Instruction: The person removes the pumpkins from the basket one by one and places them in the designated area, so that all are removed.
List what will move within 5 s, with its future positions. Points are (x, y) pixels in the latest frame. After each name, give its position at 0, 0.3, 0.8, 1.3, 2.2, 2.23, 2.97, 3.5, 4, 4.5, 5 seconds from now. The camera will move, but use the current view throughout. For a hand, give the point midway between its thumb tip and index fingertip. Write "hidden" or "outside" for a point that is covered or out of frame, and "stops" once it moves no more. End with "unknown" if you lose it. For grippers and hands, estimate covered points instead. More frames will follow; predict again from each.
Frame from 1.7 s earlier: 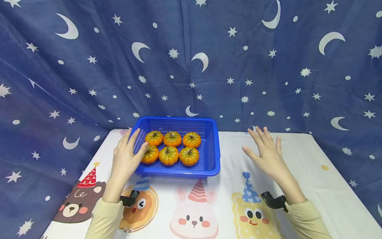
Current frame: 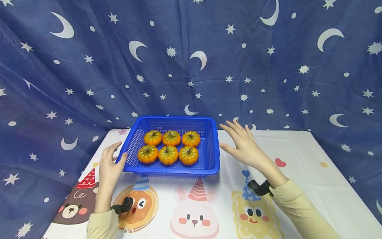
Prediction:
left hand: (122, 148) (122, 150) (120, 152) (120, 152) (121, 155) stops
right hand: (219, 135) (215, 135) (207, 134) (199, 137) (187, 146) (187, 147) (183, 151) (183, 153) (184, 156) (185, 159) (188, 160)

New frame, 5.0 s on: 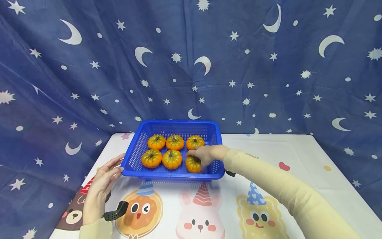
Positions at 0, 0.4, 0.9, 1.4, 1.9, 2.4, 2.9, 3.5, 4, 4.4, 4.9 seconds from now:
small orange pumpkin: (194, 163) (194, 159) (194, 155) (201, 152) (216, 142) (232, 136) (237, 139) (237, 143) (236, 145) stops
right hand: (192, 164) (192, 159) (192, 155) (197, 152) (211, 142) (228, 136) (234, 139) (234, 142) stops

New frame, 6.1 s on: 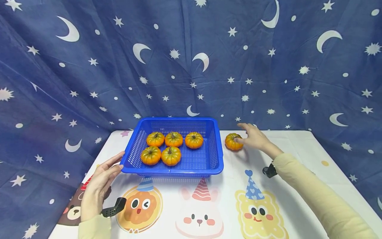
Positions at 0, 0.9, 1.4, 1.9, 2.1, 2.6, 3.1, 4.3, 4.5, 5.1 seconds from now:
right hand: (236, 132) (220, 122) (206, 122) (191, 125) (188, 126) (184, 127) (186, 133) (188, 141) (187, 141) (187, 137)

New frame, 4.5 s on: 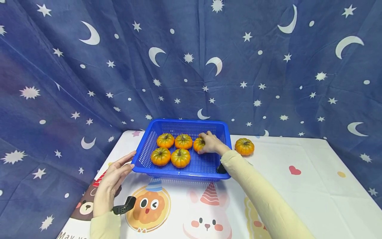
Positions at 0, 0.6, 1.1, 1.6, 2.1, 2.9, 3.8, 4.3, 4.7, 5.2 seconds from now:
small orange pumpkin: (201, 145) (201, 140) (201, 136) (207, 133) (224, 127) (247, 128) (264, 139) (265, 144) stops
right hand: (197, 144) (197, 139) (198, 135) (202, 134) (219, 127) (242, 129) (260, 139) (262, 143) stops

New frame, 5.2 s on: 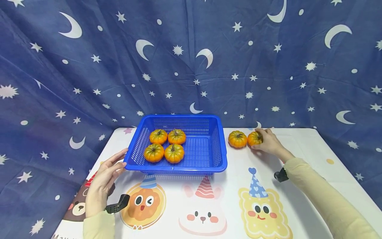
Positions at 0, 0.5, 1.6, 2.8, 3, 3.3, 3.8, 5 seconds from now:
right hand: (253, 138) (254, 139) (255, 138) (244, 132) (238, 132) (229, 131) (212, 130) (181, 136)

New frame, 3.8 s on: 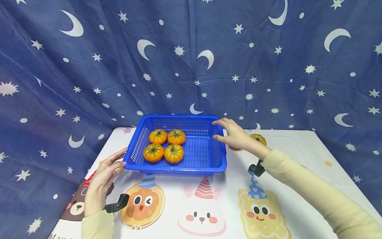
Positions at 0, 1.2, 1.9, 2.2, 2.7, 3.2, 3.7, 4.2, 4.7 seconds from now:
right hand: (212, 130) (181, 136) (171, 146) (169, 147) (170, 151) (169, 157) (170, 157) (171, 154) (174, 151)

